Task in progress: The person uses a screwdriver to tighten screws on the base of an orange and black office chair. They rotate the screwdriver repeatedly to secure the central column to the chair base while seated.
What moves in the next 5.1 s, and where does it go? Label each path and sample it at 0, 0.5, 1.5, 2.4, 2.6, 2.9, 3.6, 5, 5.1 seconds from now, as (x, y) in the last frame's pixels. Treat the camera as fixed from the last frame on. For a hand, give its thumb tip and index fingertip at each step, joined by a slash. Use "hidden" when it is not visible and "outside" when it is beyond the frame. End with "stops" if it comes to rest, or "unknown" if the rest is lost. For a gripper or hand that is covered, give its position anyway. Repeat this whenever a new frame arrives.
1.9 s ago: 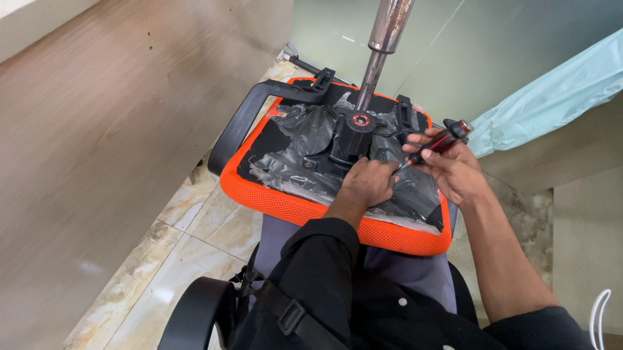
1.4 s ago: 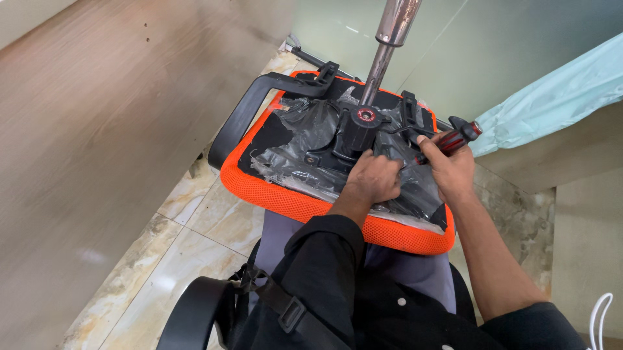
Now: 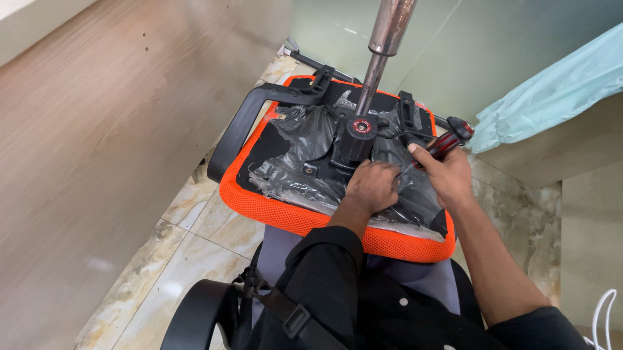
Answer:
red and black screwdriver: (437, 149) (425, 144) (423, 141) (437, 147) stops
right hand: (414, 150)/(425, 152) (404, 152)/(415, 145) (408, 150)/(416, 139) (416, 148)/(432, 143) (416, 147)/(428, 139) (418, 153)/(424, 149) (426, 155)/(426, 142) (424, 150)/(427, 149) (427, 154)/(434, 141)

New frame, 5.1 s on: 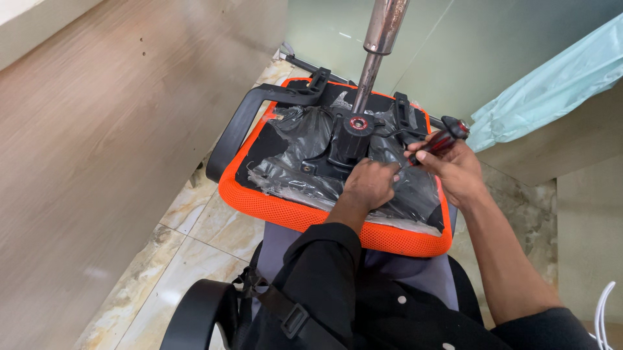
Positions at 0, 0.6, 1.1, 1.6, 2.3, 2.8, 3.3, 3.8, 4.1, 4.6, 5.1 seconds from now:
red and black screwdriver: (434, 146) (390, 172) (387, 177) (414, 166) (432, 166) (396, 178) (408, 198) (431, 180) (436, 173) (448, 151) (453, 151)
orange and black office chair: (333, 156) (336, 151) (342, 154) (361, 149) (366, 152) (362, 147) (372, 157) (378, 151) stops
left hand: (396, 183)/(395, 173) (366, 194)/(367, 187) (257, 150)/(220, 140) (280, 174)/(253, 168) (289, 184)/(262, 191) (291, 185)/(270, 169) (346, 153)/(340, 137) (380, 184)/(387, 171) (387, 186)/(388, 171) (389, 182)/(393, 171) (395, 184)/(395, 174)
right hand: (423, 151)/(429, 139) (385, 179)/(394, 166) (383, 185)/(382, 169) (414, 174)/(413, 158) (428, 176)/(425, 158) (404, 186)/(397, 170) (415, 206)/(402, 188) (430, 189)/(425, 172) (430, 181)/(432, 163) (430, 156)/(438, 146) (443, 151)/(454, 140)

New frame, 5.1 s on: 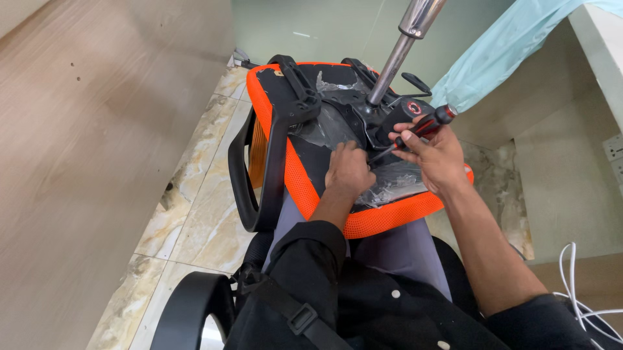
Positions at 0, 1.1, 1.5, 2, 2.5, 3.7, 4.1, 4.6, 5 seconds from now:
left hand: (366, 171)/(365, 162) (374, 164)/(374, 155) (375, 163)/(375, 153) (375, 166)/(380, 156) (378, 165)/(380, 155) (376, 167)/(379, 160) (369, 175)/(377, 162) stops
right hand: (406, 133)/(415, 121) (400, 133)/(419, 125) (401, 132)/(412, 113) (411, 136)/(430, 106) (416, 135)/(431, 102) (415, 130)/(440, 115) (416, 131)/(443, 115) (412, 129)/(438, 110) (414, 131)/(440, 116)

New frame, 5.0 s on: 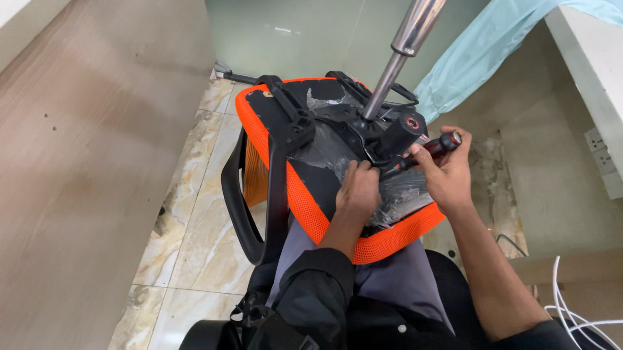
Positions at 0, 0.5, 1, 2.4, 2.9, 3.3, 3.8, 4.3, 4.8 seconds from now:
left hand: (371, 192)/(378, 176) (370, 187)/(377, 176) (374, 183)/(378, 172) (384, 173)/(382, 166) (386, 173)/(385, 165) (385, 173)/(384, 166) (385, 172)/(383, 168) (385, 168)/(384, 164) (382, 168)/(383, 162)
right hand: (418, 147)/(442, 132) (419, 152)/(443, 131) (409, 143)/(435, 131) (423, 148)/(430, 125) (424, 151)/(434, 129) (419, 149)/(434, 130) (419, 146)/(434, 128) (417, 141)/(431, 122) (420, 147)/(433, 121)

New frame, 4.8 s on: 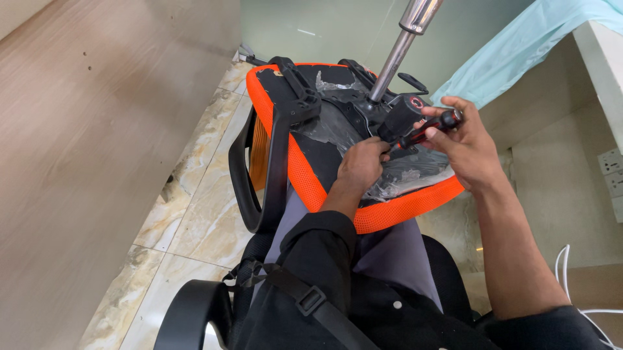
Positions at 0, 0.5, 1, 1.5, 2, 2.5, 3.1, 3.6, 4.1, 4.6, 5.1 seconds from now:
left hand: (387, 154)/(388, 148) (388, 154)/(389, 149) (389, 153)/(387, 149) (392, 153)/(387, 149) (387, 152)/(390, 150) (394, 154)/(389, 151) (392, 155)/(388, 150) (390, 155)/(388, 152) (385, 153)/(385, 153) (377, 153)/(376, 151) (378, 158)/(378, 151)
right hand: (425, 129)/(440, 103) (426, 127)/(436, 100) (429, 128)/(436, 100) (430, 129)/(438, 100) (430, 125)/(440, 100) (430, 131)/(441, 101) (425, 124)/(436, 108) (424, 122)/(435, 111) (421, 121)/(430, 116) (419, 109)/(430, 109) (424, 118)/(440, 111)

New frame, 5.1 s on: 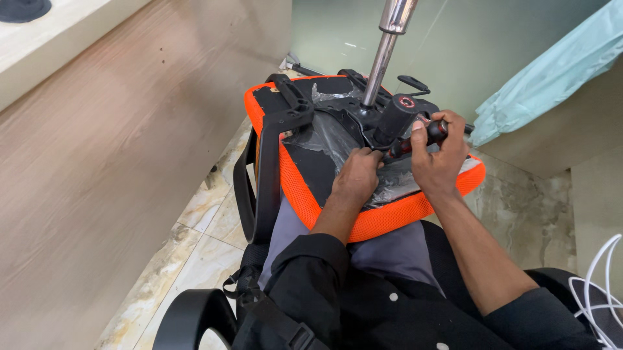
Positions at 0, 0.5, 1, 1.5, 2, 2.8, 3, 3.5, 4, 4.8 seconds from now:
red and black screwdriver: (412, 143) (413, 148) (399, 140) (384, 131) (382, 130) (379, 129) (379, 129) (375, 129) (378, 127) (378, 133)
orange and black office chair: (349, 142) (354, 141) (340, 141) (324, 134) (315, 133) (315, 134) (313, 134) (311, 132) (315, 133) (311, 129)
left hand: (380, 163)/(382, 156) (379, 168)/(382, 161) (362, 170)/(368, 158) (349, 163)/(355, 148) (348, 156)/(349, 146) (341, 159)/(336, 151) (341, 160)/(336, 152) (338, 159)/(336, 150) (341, 161)/(338, 151) (340, 155)/(345, 141)
right hand: (418, 125)/(435, 118) (417, 132)/(433, 128) (400, 125)/(413, 120) (385, 117)/(397, 108) (382, 121)/(393, 109) (378, 132)/(388, 107) (378, 132)/(388, 107) (373, 134)/(383, 108) (376, 128)/(386, 103) (380, 140)/(382, 115)

